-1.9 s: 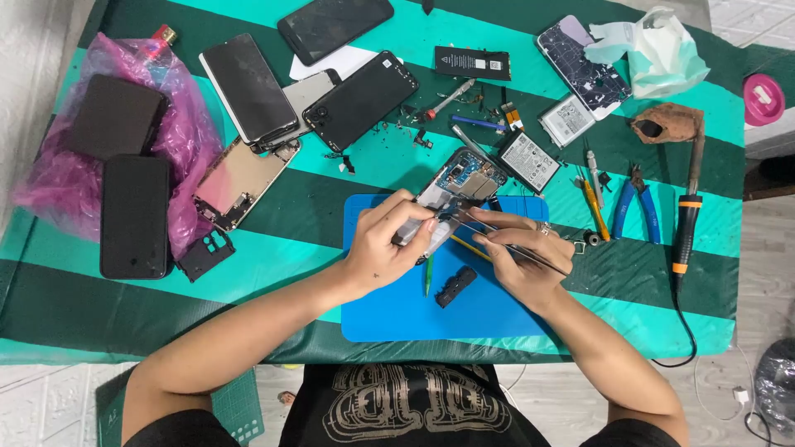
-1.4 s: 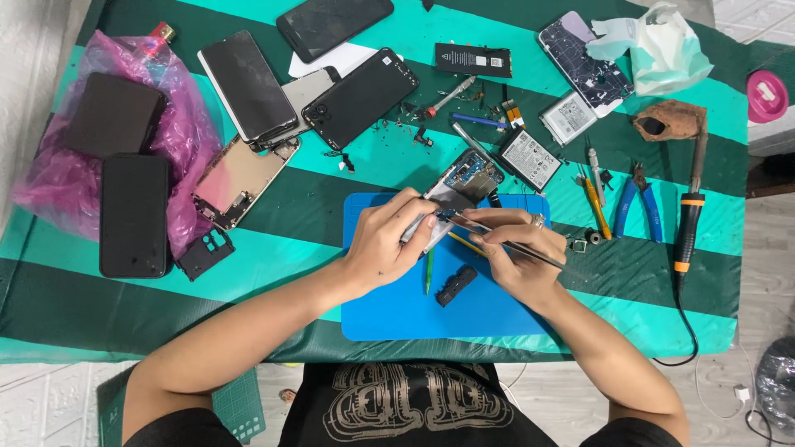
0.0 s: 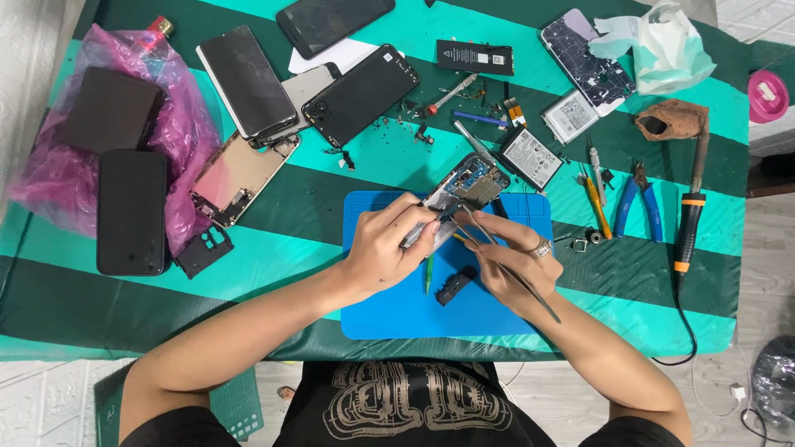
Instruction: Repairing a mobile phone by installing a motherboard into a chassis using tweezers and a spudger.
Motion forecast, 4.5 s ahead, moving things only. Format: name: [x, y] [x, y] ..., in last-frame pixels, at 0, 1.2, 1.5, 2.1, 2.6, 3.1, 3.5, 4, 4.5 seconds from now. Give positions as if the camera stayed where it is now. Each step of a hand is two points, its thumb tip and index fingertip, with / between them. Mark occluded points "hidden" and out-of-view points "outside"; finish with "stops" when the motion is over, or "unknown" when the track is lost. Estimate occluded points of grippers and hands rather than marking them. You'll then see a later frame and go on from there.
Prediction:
opened phone chassis: [455, 201] [455, 205] [453, 203] [450, 207] [454, 207] [441, 194] [429, 182] [432, 182] [443, 191]
blue phone motherboard: [478, 181] [479, 185] [476, 183] [475, 176] [480, 177] [457, 156] [441, 141] [445, 141] [459, 154]
metal tweezers: [512, 271] [513, 275] [519, 271] [521, 267] [518, 265] [535, 238] [528, 196] [540, 196] [523, 200]
small blue circuit board: [445, 216] [448, 214] [447, 211] [447, 210] [451, 209] [440, 190] [431, 183] [437, 186] [449, 202]
left hand: [434, 222]/[435, 227] [434, 221]/[435, 230] [435, 219]/[434, 229] [429, 208]/[433, 226] [432, 205]/[435, 225] [419, 191]/[426, 208] [409, 184]/[417, 204] [419, 190]/[424, 208] [436, 206]/[436, 223]
right hand: [473, 240]/[479, 252] [476, 239]/[467, 253] [477, 234]/[473, 256] [477, 230]/[473, 259] [481, 230]/[469, 255] [508, 220]/[505, 232] [502, 201]/[499, 207] [494, 206]/[496, 198] [503, 208]/[488, 194]

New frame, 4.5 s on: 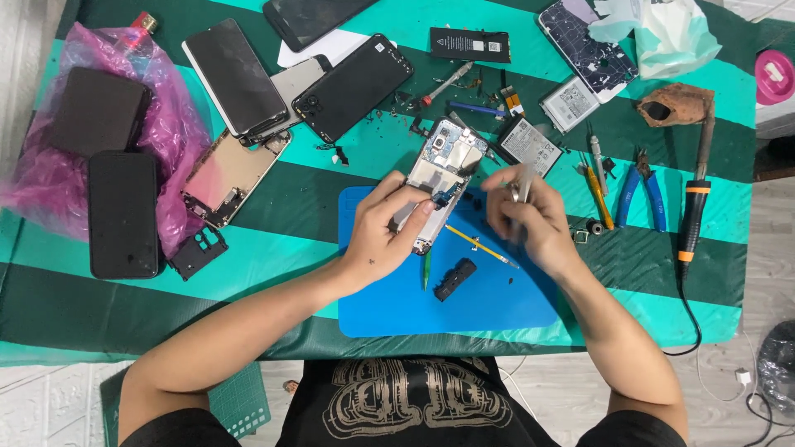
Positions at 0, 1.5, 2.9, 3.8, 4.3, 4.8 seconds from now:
opened phone chassis: [439, 185] [446, 170] [456, 185] [466, 198] [461, 217] [467, 209]
blue phone motherboard: [455, 147] [455, 129] [470, 147] hidden hidden hidden
metal tweezers: [522, 192] [520, 166] [511, 211] [488, 278] [481, 288] [484, 279]
left hand: [431, 201]/[433, 218] [443, 224]/[418, 163] [444, 236]/[420, 145] [350, 172]/[422, 151] [367, 170]/[432, 161] [397, 178]/[435, 171]
right hand: [502, 201]/[486, 187] [516, 177]/[494, 182] [461, 227]/[477, 220] [490, 229]/[458, 226] [475, 234]/[453, 242] [477, 228]/[460, 231]

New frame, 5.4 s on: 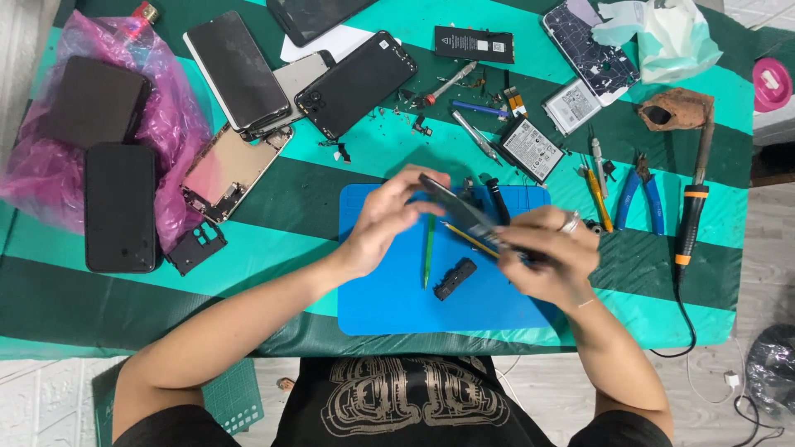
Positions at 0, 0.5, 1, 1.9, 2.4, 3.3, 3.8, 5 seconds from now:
opened phone chassis: [472, 217] [442, 224] [440, 240] [409, 200] [406, 200] [434, 241] [441, 241] [442, 242]
blue phone motherboard: hidden [427, 187] [435, 199] [395, 155] [391, 157] [437, 206] [440, 206] [442, 226]
metal tweezers: [508, 242] [526, 213] [581, 203] [556, 209] [543, 212] stops
yellow spudger: [472, 241] [472, 241] [472, 241] [472, 241] [480, 230] [563, 179] [563, 216] [496, 286]
left hand: [418, 212]/[445, 181] [424, 217]/[421, 234] [435, 225]/[429, 238] [402, 169]/[402, 181] [397, 174]/[397, 185] [431, 230]/[434, 229] [436, 233]/[441, 234] [440, 242]/[441, 243]
right hand: [502, 236]/[492, 235] [467, 246]/[472, 231] [552, 196]/[517, 215] [540, 187]/[550, 179] [465, 229]/[472, 231] [554, 179]/[540, 177] [513, 217]/[541, 209] [462, 269]/[459, 276]

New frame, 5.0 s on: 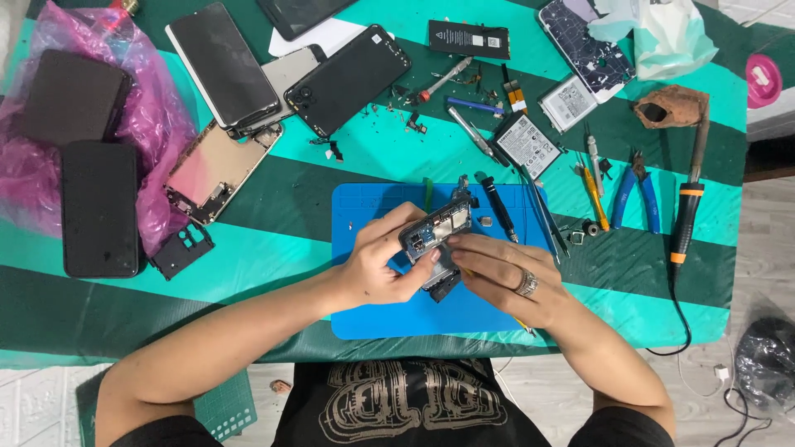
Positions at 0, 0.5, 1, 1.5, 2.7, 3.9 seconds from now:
yellow spudger: [497, 296] [493, 304] [494, 312] [491, 311] [560, 246] [541, 265]
left hand: [436, 244]/[436, 245] [437, 243]/[444, 242] [435, 244]/[450, 242] [437, 243]/[450, 246] [439, 245]/[448, 241] [453, 265]/[447, 210]
right hand: [459, 273]/[456, 281] [458, 275]/[458, 283] [462, 283]/[452, 279] [460, 276]/[451, 278] [486, 222]/[516, 233] [465, 231]/[487, 238]

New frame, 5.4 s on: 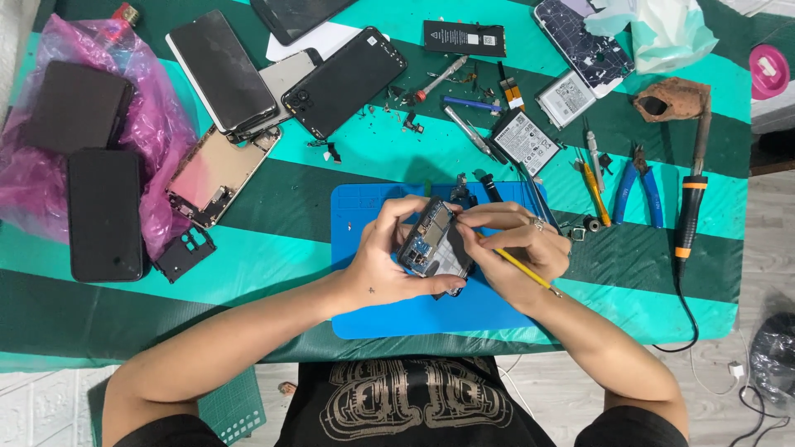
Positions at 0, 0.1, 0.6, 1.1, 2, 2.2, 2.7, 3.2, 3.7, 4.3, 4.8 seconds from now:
opened phone chassis: [436, 246] [436, 246] [439, 250] [439, 255] [435, 243] [418, 253] [427, 248] [430, 256] [430, 279] [437, 285] [438, 285]
blue phone motherboard: [425, 237] [425, 237] [429, 243] [429, 250] [416, 216] [433, 204] [446, 218] [451, 233] [453, 248] stops
yellow spudger: [513, 261] [515, 262] [515, 267] [512, 272] [521, 249] [538, 234] [563, 247] [567, 260] [536, 285] [535, 290] [531, 292]
left hand: [458, 280]/[430, 208] [456, 282]/[429, 208] [463, 289]/[435, 210] [464, 300]/[428, 218] [453, 273]/[423, 181] [413, 229]/[446, 197] [409, 212]/[468, 234] [411, 227]/[468, 236] [436, 265]/[485, 224] [451, 272]/[492, 216] [453, 277]/[494, 217]
right hand: [460, 226]/[472, 246] [470, 218]/[475, 236] [451, 246]/[471, 245] [445, 237]/[474, 251] [457, 219]/[488, 232] [475, 212]/[510, 216] [489, 221]/[549, 208] [489, 237]/[509, 250] [471, 248]/[488, 256] [477, 248]/[482, 249] [471, 252]/[485, 255]

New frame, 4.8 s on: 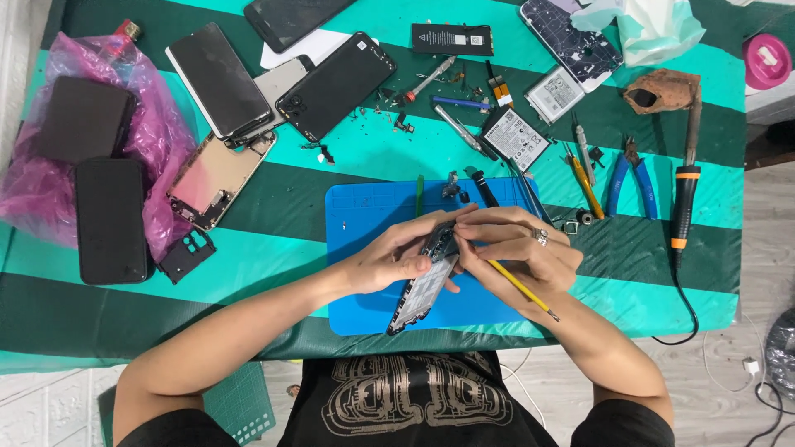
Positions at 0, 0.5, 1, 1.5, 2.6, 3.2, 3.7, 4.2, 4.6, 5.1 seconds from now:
opened phone chassis: [425, 278] [422, 279] [424, 281] [418, 277] [341, 189] [314, 166] stops
blue phone motherboard: [442, 242] [441, 241] [447, 242] [443, 234] [459, 204] [456, 201] [453, 202] [433, 208] [433, 187] [439, 185]
yellow spudger: [513, 282] [507, 279] [523, 271] [528, 263] [532, 193] [528, 189] [527, 192] [524, 192] [501, 153] [475, 151]
left hand: [437, 269]/[479, 211] [437, 272]/[474, 209] [439, 269]/[475, 219] [433, 254]/[471, 207] [347, 144]/[352, 154] [322, 134]/[320, 103] [351, 149]/[336, 120] [417, 207]/[425, 186] [401, 185]/[415, 165] [414, 197]/[423, 171]
right hand: [455, 245]/[467, 247] [452, 233]/[460, 242] [456, 232]/[473, 239] [464, 233]/[491, 224] [464, 190]/[485, 187] [471, 182]/[485, 181] [463, 186]/[483, 182] [457, 185]/[485, 167] [504, 196]/[506, 156] [483, 174]/[488, 167]

